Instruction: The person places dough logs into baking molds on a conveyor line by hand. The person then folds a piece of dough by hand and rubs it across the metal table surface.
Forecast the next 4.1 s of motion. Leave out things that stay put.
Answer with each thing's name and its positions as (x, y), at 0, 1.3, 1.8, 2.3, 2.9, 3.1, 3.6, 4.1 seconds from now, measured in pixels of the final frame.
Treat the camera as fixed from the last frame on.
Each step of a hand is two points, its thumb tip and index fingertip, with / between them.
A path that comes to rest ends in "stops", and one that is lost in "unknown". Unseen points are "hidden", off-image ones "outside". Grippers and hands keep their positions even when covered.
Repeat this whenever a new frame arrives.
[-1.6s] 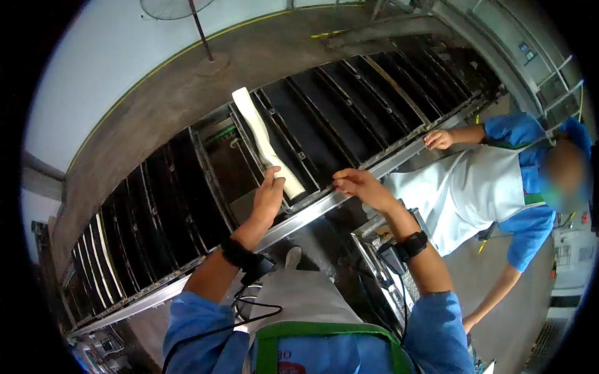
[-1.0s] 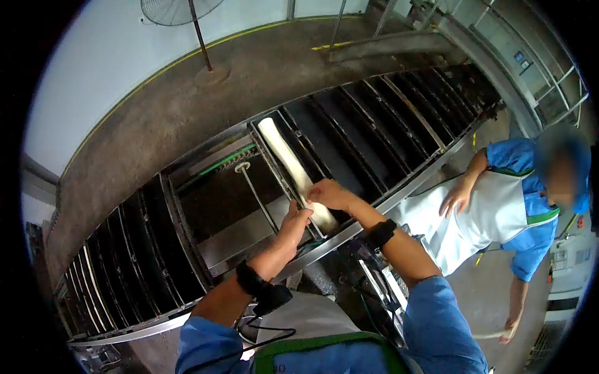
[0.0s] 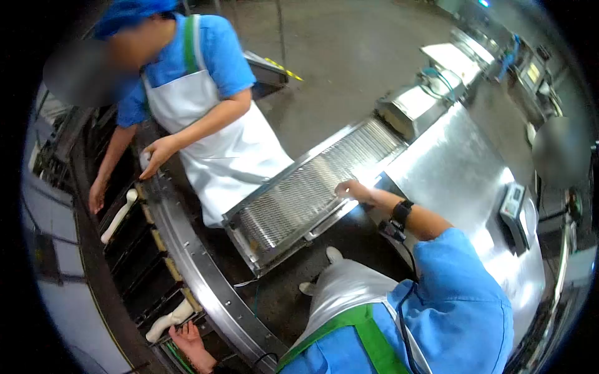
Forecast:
long pale dough log: hidden (387, 139) (268, 142) (153, 308) (159, 299) stops
left hand: (169, 325)/(178, 324) (173, 326)/(177, 322) (180, 333)/(186, 331) (180, 337)/(181, 332) (178, 336)/(183, 335) (181, 337)/(187, 339) (183, 321)/(185, 318) (185, 304)/(187, 300)
right hand: (338, 196)/(336, 193) (392, 133)/(390, 137) (301, 128)/(299, 125) (151, 299)/(147, 297) (212, 236)/(214, 236) (255, 191)/(258, 194) (352, 152)/(349, 155) (376, 135)/(378, 137)

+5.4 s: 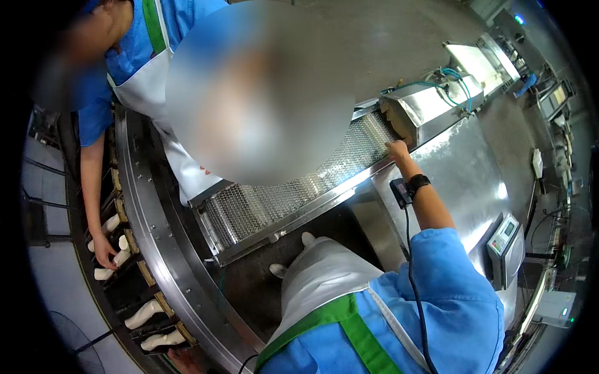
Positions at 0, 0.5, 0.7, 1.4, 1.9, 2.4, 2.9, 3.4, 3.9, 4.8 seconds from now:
long pale dough log: hidden (383, 133) (380, 133) (366, 123) (119, 264) (153, 343) (153, 343) hidden hidden hidden
long pale dough log: hidden hidden hidden hidden hidden hidden hidden (329, 83) (329, 83) (305, 91)
left hand: (172, 349)/(171, 341) (172, 339)/(168, 330) (172, 337)/(166, 337) (166, 331)/(159, 326) (175, 358)/(168, 354) (179, 354)/(173, 352) (138, 297)/(133, 291) (134, 198)/(129, 190) (140, 178)/(130, 174) (132, 220)/(121, 218)
right hand: (384, 142)/(386, 148) (393, 146)/(387, 142) (384, 120)/(382, 128) (377, 117)/(369, 119) (115, 290)/(113, 262) (153, 329)/(154, 330) (155, 201)/(161, 207) (258, 112)/(265, 107) (322, 94)/(325, 92) (289, 96)/(291, 98)

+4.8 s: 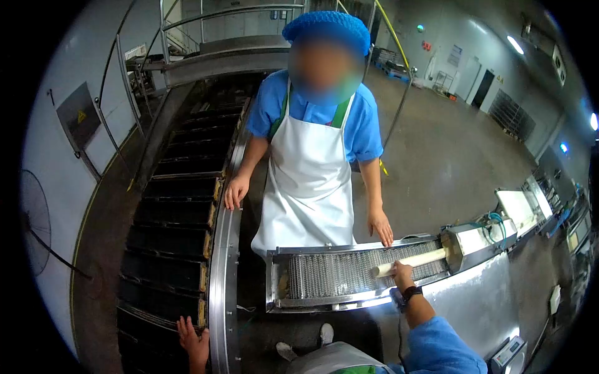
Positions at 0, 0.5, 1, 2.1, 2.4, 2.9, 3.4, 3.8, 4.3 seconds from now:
long pale dough log: (410, 262) (416, 264) (420, 242) (145, 276) (152, 283) (154, 282) (150, 287) stops
long pale dough log: hidden hidden hidden hidden hidden hidden hidden (444, 264) (426, 257)
right hand: (395, 262)/(395, 263) (411, 272)/(406, 270) (449, 253)/(437, 247) (195, 271)/(194, 270) (231, 281)/(228, 280) (250, 260)/(248, 263) (286, 270)/(283, 272) (361, 289)/(359, 287) (421, 270)/(423, 259)

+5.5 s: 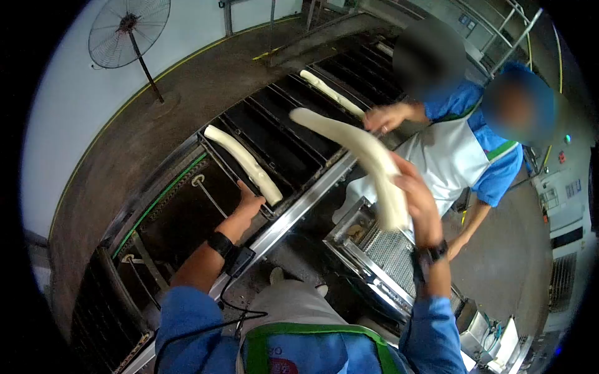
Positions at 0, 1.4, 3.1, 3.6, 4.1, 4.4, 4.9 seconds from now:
long pale dough log: (367, 152) (268, 143) stops
long pale dough log: hidden hidden (460, 313) (450, 311) (470, 312) (458, 196) (300, 115)
left hand: (265, 198)/(239, 182) (260, 203)/(264, 192) (308, 193)/(299, 189) (279, 181)/(277, 183) (259, 188)/(246, 170) (248, 188)/(224, 183) (246, 166)/(244, 154)
right hand: (393, 179)/(379, 157) (429, 302)/(436, 295) (444, 314)/(441, 317) (451, 304)/(454, 316) (479, 318)/(474, 312) (480, 237)/(475, 220) (326, 145)/(327, 138)

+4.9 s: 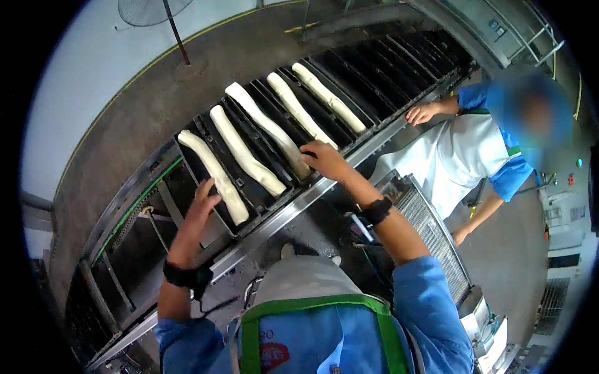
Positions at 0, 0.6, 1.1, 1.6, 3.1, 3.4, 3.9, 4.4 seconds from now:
long pale dough log: (270, 128) (276, 132) (273, 135) (227, 181) (227, 181) (227, 181) hidden hidden
long pale dough log: hidden hidden (485, 260) (485, 260) (474, 161) (409, 84) (366, 97) (366, 97)
left hand: (216, 201)/(215, 183) (278, 119)/(270, 120) (292, 108)/(292, 103) (433, 145)/(433, 142) (416, 141)/(412, 134) (388, 125)/(378, 119) (389, 107)/(382, 108) (373, 102)/(368, 103)
right hand: (302, 158)/(304, 148) (410, 190)/(405, 188) (435, 174)/(428, 173) (461, 237)/(457, 239) (483, 158)/(481, 157) (427, 89)/(426, 86) (442, 141)/(439, 141) (460, 178)/(456, 179)

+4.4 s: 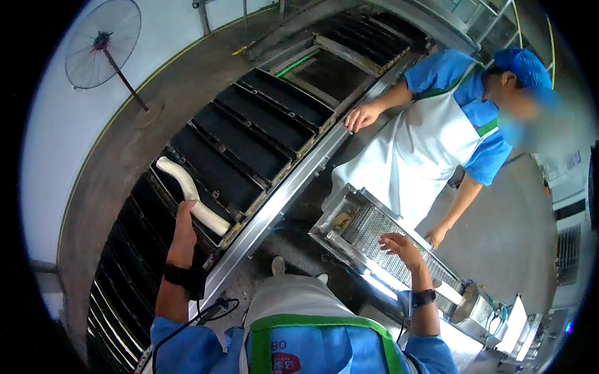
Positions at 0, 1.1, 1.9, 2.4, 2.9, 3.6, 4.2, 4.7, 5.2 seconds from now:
long pale dough log: hidden hidden (450, 300) (457, 302) (449, 227) (226, 163) (223, 145) (238, 141) (238, 141)
left hand: (193, 200)/(196, 197) (232, 196)/(232, 173) (237, 209)/(246, 182) (244, 184)/(241, 183) (233, 200)/(229, 193) (219, 200)/(220, 198) (221, 195)/(222, 190) (236, 193)/(237, 186) (239, 167)/(235, 170)
right hand: (386, 241)/(382, 240) (424, 311)/(422, 310) (445, 301)/(451, 296) (459, 304)/(457, 301) (474, 259)/(471, 245) (253, 181)/(250, 172) (263, 181)/(262, 153) (441, 280)/(467, 277) (426, 272)/(443, 250)

